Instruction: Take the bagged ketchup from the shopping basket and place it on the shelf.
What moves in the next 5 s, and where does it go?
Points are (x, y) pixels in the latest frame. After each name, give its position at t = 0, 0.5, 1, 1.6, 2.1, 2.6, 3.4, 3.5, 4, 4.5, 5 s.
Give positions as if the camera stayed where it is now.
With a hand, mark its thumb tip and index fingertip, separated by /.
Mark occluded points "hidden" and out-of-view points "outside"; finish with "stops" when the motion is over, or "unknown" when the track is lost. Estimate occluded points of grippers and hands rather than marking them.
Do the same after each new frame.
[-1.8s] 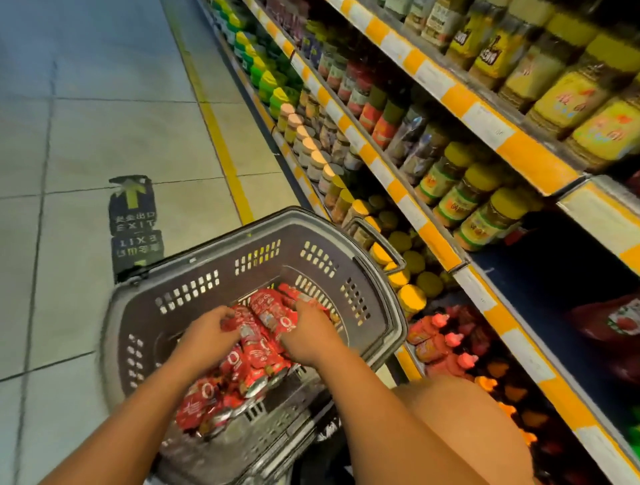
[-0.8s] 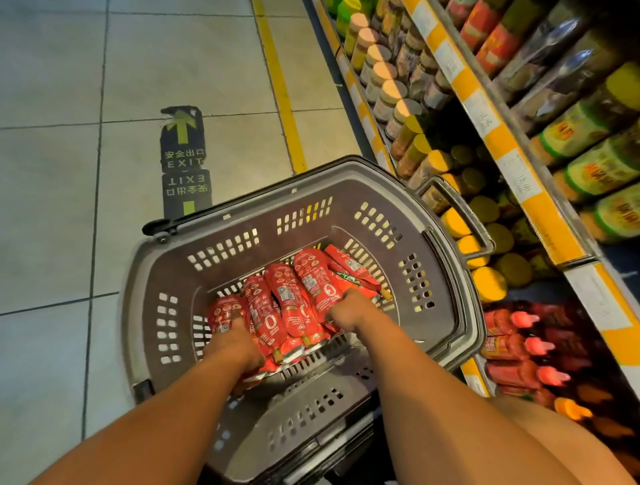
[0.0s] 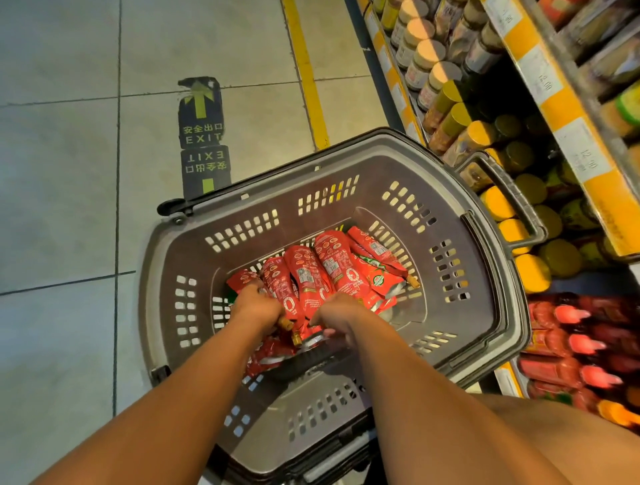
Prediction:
red Heinz ketchup pouch: (245, 283) (246, 284) (263, 279) (292, 273) (381, 247) outside outside outside outside outside outside
red Heinz ketchup pouch: (309, 280) (312, 266) (329, 273) (383, 275) (497, 280) outside outside outside outside outside outside
left hand: (280, 314)/(263, 285) (285, 308)/(278, 287) (268, 288)/(257, 285) (295, 275)/(298, 281) (390, 254)/(382, 253) outside outside outside outside outside outside
right hand: (310, 326)/(317, 316) (331, 288)/(331, 282) (345, 271)/(347, 282) (432, 269)/(429, 283) (606, 300)/(614, 337) outside outside outside outside outside outside

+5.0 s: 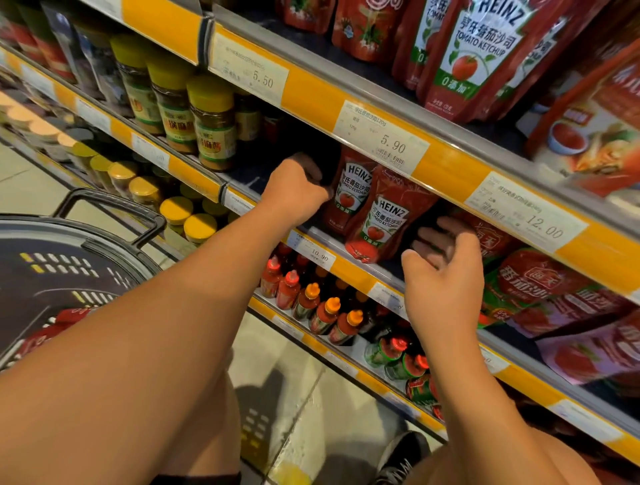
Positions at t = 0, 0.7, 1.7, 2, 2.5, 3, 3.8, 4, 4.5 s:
red Heinz ketchup pouch: (351, 188) (361, 180) (374, 170) (371, 172) (367, 182) stops
red Heinz ketchup pouch: (385, 217) (390, 210) (405, 197) (401, 199) (395, 204) stops
left hand: (334, 190)/(320, 182) (352, 205)/(333, 208) (361, 193)/(349, 191) (344, 198)/(339, 194) (295, 233)/(299, 220) outside outside (11, 433)/(10, 422) (60, 440)/(37, 414)
right hand: (409, 249)/(428, 227) (348, 248)/(357, 230) (351, 238)/(371, 219) (352, 245)/(373, 226) (323, 263)/(329, 227) (136, 306)/(144, 260) (34, 363)/(48, 342) (71, 354)/(78, 333) (88, 349)/(98, 337)

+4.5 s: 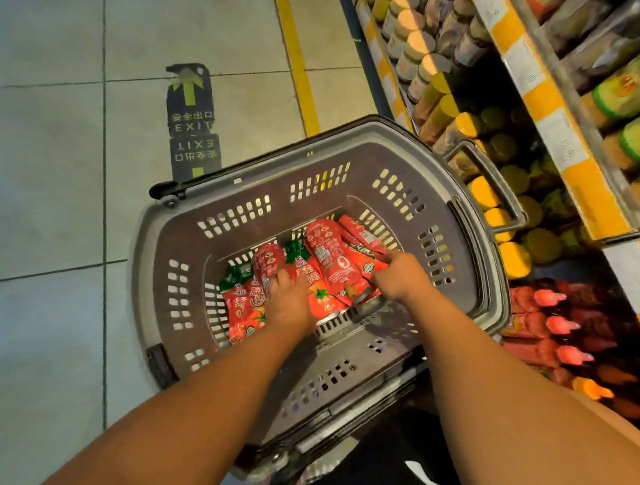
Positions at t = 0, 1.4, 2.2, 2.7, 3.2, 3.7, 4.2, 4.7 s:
red Heinz ketchup pouch: (270, 265) (276, 262) (286, 253) (306, 255) (346, 251) outside outside outside
red Heinz ketchup pouch: (363, 236) (363, 230) (363, 233) (385, 243) (490, 228) outside outside outside
left hand: (311, 316)/(304, 283) (311, 307)/(298, 290) (279, 263)/(280, 250) (294, 235)/(293, 233) (329, 219)/(320, 206) (587, 224)/(597, 216) outside outside
right hand: (377, 277)/(374, 265) (382, 253)/(378, 237) (389, 249)/(380, 246) (404, 229)/(403, 235) (523, 215)/(514, 212) outside outside outside

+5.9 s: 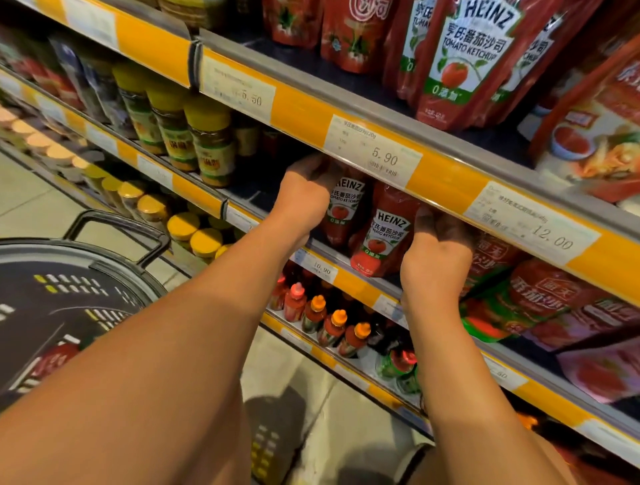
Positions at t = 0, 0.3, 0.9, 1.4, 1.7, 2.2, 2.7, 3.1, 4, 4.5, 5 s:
red Heinz ketchup pouch: (344, 203) (351, 208) (353, 202) (361, 197) (371, 195) (373, 194) (369, 199) stops
red Heinz ketchup pouch: (385, 232) (385, 235) (386, 233) (393, 223) (403, 223) stops
left hand: (343, 164)/(343, 154) (349, 170)/(350, 159) (341, 230)/(328, 224) (354, 221)/(337, 218) (362, 218)/(345, 215) (363, 218)/(349, 217) (323, 235)/(326, 223) (156, 292)/(165, 263) outside outside (37, 452)/(24, 459)
right hand: (424, 207)/(423, 201) (410, 218)/(417, 206) (365, 283)/(366, 254) (356, 265)/(370, 239) (362, 266)/(376, 264) (363, 271)/(381, 245) (349, 273)/(365, 243) (288, 292)/(296, 257) outside (44, 396)/(56, 371) (60, 412)/(70, 401)

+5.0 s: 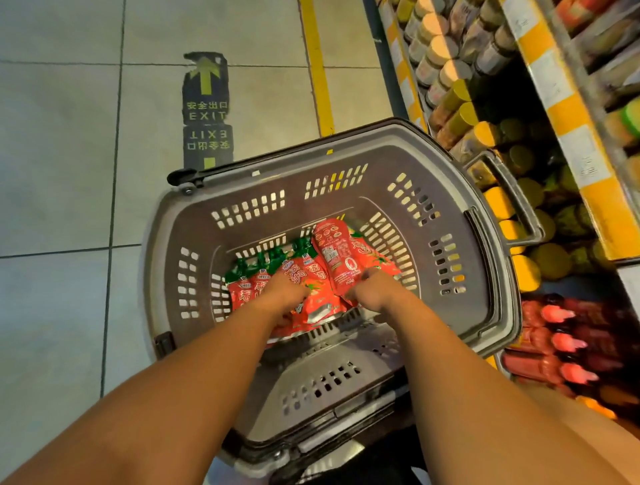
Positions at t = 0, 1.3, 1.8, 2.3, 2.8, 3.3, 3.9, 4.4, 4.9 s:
red Heinz ketchup pouch: (340, 256) (335, 249) (333, 239) (351, 230) (399, 196) (624, 288) outside outside outside
red ketchup pouch with green top: (312, 285) (311, 278) (311, 269) (323, 263) (351, 244) (456, 213) hidden hidden outside
left hand: (308, 294)/(300, 291) (319, 287)/(302, 286) (319, 280)/(310, 280) (334, 259)/(318, 258) (356, 255)/(353, 249) (441, 226)/(440, 194) outside unknown
right hand: (352, 294)/(354, 287) (342, 278)/(346, 276) (353, 256)/(354, 245) (378, 216)/(365, 214) (438, 173)/(437, 177) outside outside outside outside

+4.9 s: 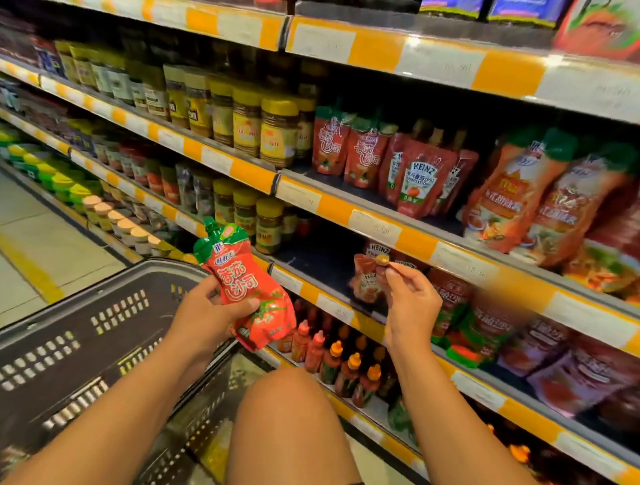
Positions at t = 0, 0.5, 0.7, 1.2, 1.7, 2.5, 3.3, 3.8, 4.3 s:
red ketchup pouch with green top: (246, 285) (275, 280) (283, 279) (296, 282) (312, 255) (337, 245) (344, 230) (335, 233) (335, 233)
left hand: (259, 306)/(250, 280) (282, 304)/(275, 282) (291, 299)/(285, 281) (304, 301)/(296, 284) (316, 274)/(310, 255) (337, 265)/(333, 242) (342, 246)/(338, 229) (324, 243)/(314, 224) (144, 298)/(141, 281)

